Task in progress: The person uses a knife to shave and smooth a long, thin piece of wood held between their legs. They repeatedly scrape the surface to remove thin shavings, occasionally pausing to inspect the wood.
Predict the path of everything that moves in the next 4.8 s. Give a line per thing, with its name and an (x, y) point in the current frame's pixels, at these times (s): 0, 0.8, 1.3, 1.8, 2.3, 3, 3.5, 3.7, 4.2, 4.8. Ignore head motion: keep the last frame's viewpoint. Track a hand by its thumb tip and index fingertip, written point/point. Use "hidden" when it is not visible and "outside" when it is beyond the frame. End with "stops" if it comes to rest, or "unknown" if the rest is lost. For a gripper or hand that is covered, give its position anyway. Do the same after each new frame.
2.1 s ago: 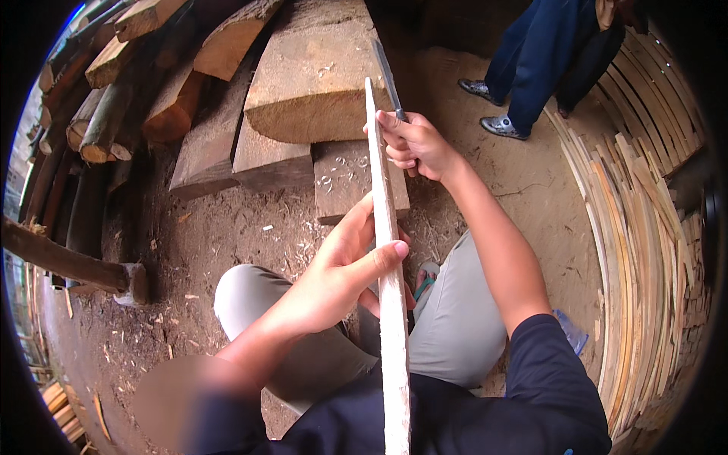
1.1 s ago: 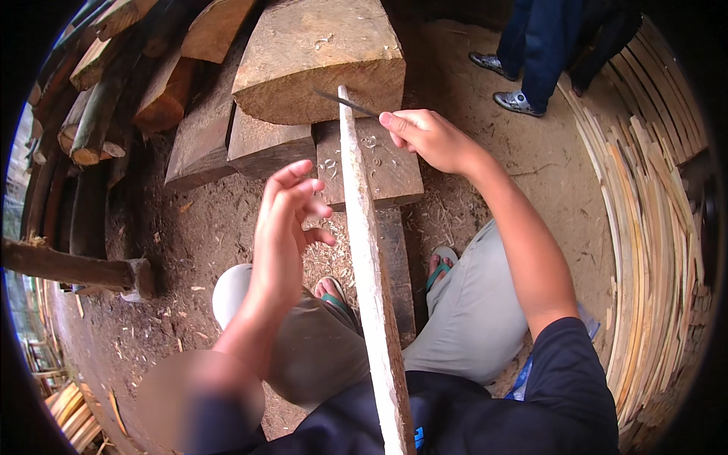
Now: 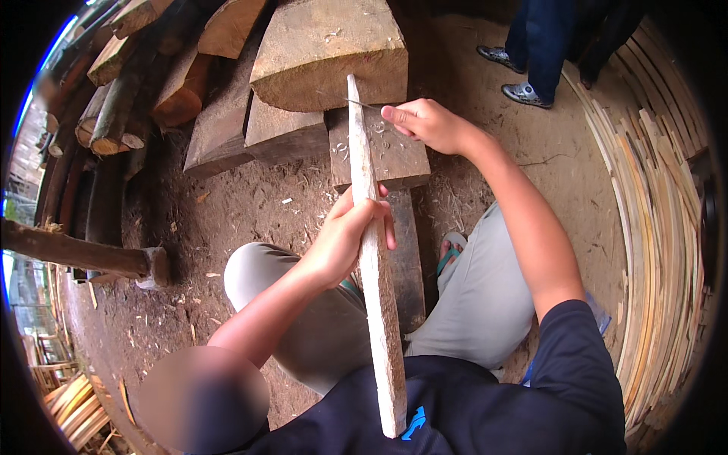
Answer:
long tapered pale wooden stick: (374, 250) (366, 234) (366, 234) (366, 234) (366, 234) (366, 234) (366, 234) (372, 239) (375, 246) (373, 239)
steel knife with wooden handle: (381, 110) (378, 119) (375, 121) (374, 120) (374, 123) (369, 117) (367, 124) (375, 115) (383, 117) (383, 136)
left hand: (380, 202)/(386, 190) (335, 120)/(338, 143) (335, 115)/(342, 134) (338, 112)/(336, 126) (334, 113)/(332, 129) (328, 108)/(326, 123) (333, 134)/(343, 148) (383, 180)/(376, 178) (384, 187)/(377, 182) (383, 190)/(379, 192)
right hand: (383, 113)/(412, 135) (388, 121)/(417, 137) (387, 122)/(408, 136) (384, 119)/(411, 135) (386, 119)/(406, 134) (376, 112)/(410, 132) (375, 124)/(403, 138) (380, 118)/(413, 135) (386, 127)/(420, 136) (388, 137)/(416, 149)

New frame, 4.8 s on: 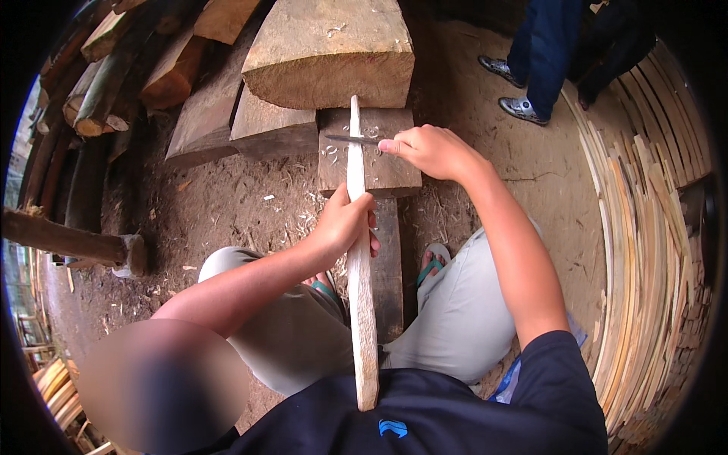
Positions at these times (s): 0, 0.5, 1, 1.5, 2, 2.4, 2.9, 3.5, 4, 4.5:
long tapered pale wooden stick: (358, 250) (356, 213) stops
steel knife with wooden handle: (378, 142) (382, 144) (378, 142) (372, 135) (375, 138) (371, 135) (381, 110) (367, 117) (373, 130) (371, 142)
left hand: (372, 199)/(368, 200) (342, 149)/(341, 164) (334, 132)/(340, 148) (336, 129)/(343, 145) (338, 129)/(341, 144) (327, 118)/(331, 141) (345, 126)/(346, 118) (343, 114)/(344, 109) (336, 131)/(337, 149) (336, 134)/(337, 148)
right hand: (384, 144)/(411, 158) (390, 143)/(413, 156) (387, 142)/(413, 152) (383, 138)/(411, 151) (384, 139)/(411, 154) (376, 133)/(408, 155) (386, 113)/(414, 139) (374, 113)/(400, 148) (381, 129)/(411, 148) (381, 141)/(407, 157)

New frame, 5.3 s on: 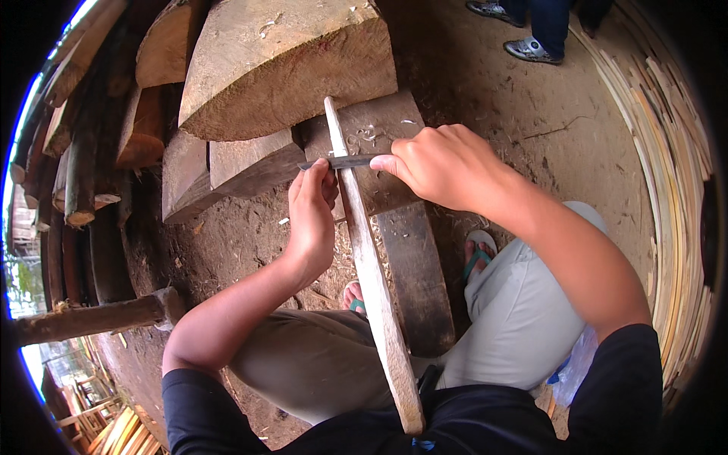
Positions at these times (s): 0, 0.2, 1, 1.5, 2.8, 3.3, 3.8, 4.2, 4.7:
steel knife with wooden handle: (367, 160) (361, 153) (359, 145) (356, 133) (354, 126) (351, 118) (352, 111) stops
left hand: (318, 157)/(322, 173) (315, 154)/(320, 168) (313, 146)/(318, 165) (311, 134)/(314, 151) (310, 124)/(315, 143) (308, 119)/(313, 136) (311, 113)/(316, 130) (311, 109)/(317, 125) (318, 113)/(325, 128)
right hand: (379, 160)/(417, 165) (374, 156)/(410, 161) (373, 149)/(410, 157) (370, 138)/(406, 146) (364, 131)/(399, 141) (360, 122)/(395, 132) (359, 113)/(391, 128) stops

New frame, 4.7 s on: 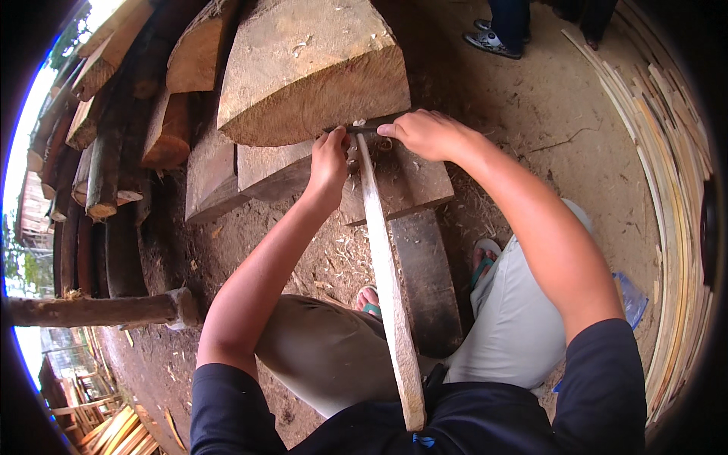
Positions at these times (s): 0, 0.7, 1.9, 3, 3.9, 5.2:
long tapered pale wooden stick: (384, 271) (385, 269) (375, 248) stops
steel knife with wooden handle: (374, 129) (388, 119) (380, 156) (379, 179) (380, 172) (385, 170)
left hand: (342, 129)/(347, 142) (353, 143)/(360, 148) (315, 149)/(335, 177) (337, 177)/(350, 195) (340, 171)/(359, 183) (334, 171)/(356, 180)
right hand: (380, 129)/(405, 141) (394, 120)/(416, 135) (392, 157)/(429, 156) (389, 181)/(427, 178) (390, 173)/(431, 172) (386, 168)/(427, 165)

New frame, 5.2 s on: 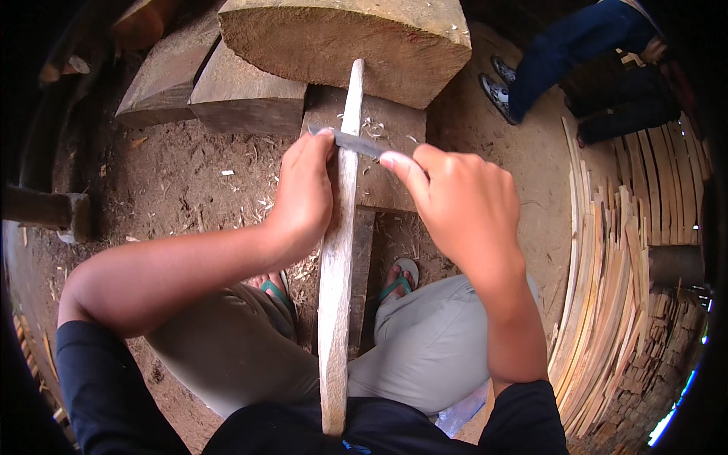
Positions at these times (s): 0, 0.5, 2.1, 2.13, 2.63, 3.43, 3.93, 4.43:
steel knife with wooden handle: (379, 152) (377, 145) (376, 126) (377, 117) (374, 116) (373, 105) (371, 98) (378, 89)
left hand: (319, 125)/(336, 147) (320, 113)/(338, 127) (325, 96)/(336, 116) (326, 90)/(335, 109) (319, 87)/(331, 104) (319, 77)/(335, 92) (324, 73)/(336, 91) (332, 64)/(342, 82)
right hand: (388, 153)/(425, 170) (389, 144)/(422, 163) (395, 127)/(424, 151) (394, 122)/(423, 146) (389, 114)/(416, 137) (386, 107)/(415, 132) (387, 97)/(415, 120) (392, 92)/(417, 117)

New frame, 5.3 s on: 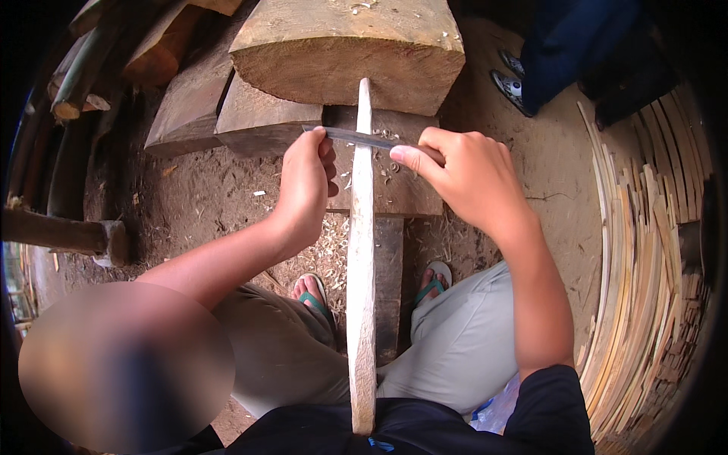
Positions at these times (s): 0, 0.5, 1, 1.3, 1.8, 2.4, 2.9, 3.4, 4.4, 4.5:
steel knife with wooden handle: (387, 144) (399, 165) (391, 157) (389, 158) (391, 157) (397, 162) (391, 155) (384, 149) (385, 141) (398, 151)
left hand: (320, 128)/(320, 153) (341, 149)/(354, 166) (335, 143)/(350, 151) (334, 141)/(350, 152) (336, 143)/(352, 150) (336, 140)/(353, 148) (335, 137)/(352, 145) (329, 129)/(339, 148) (338, 127)/(355, 136) (343, 126)/(360, 137)
right hand: (401, 154)/(436, 166) (420, 174)/(455, 182) (405, 171)/(449, 189) (408, 172)/(446, 188) (405, 167)/(445, 184) (408, 171)/(446, 182) (406, 168)/(444, 182) (397, 162)/(439, 176) (395, 152)/(443, 172) (404, 150)/(452, 172)

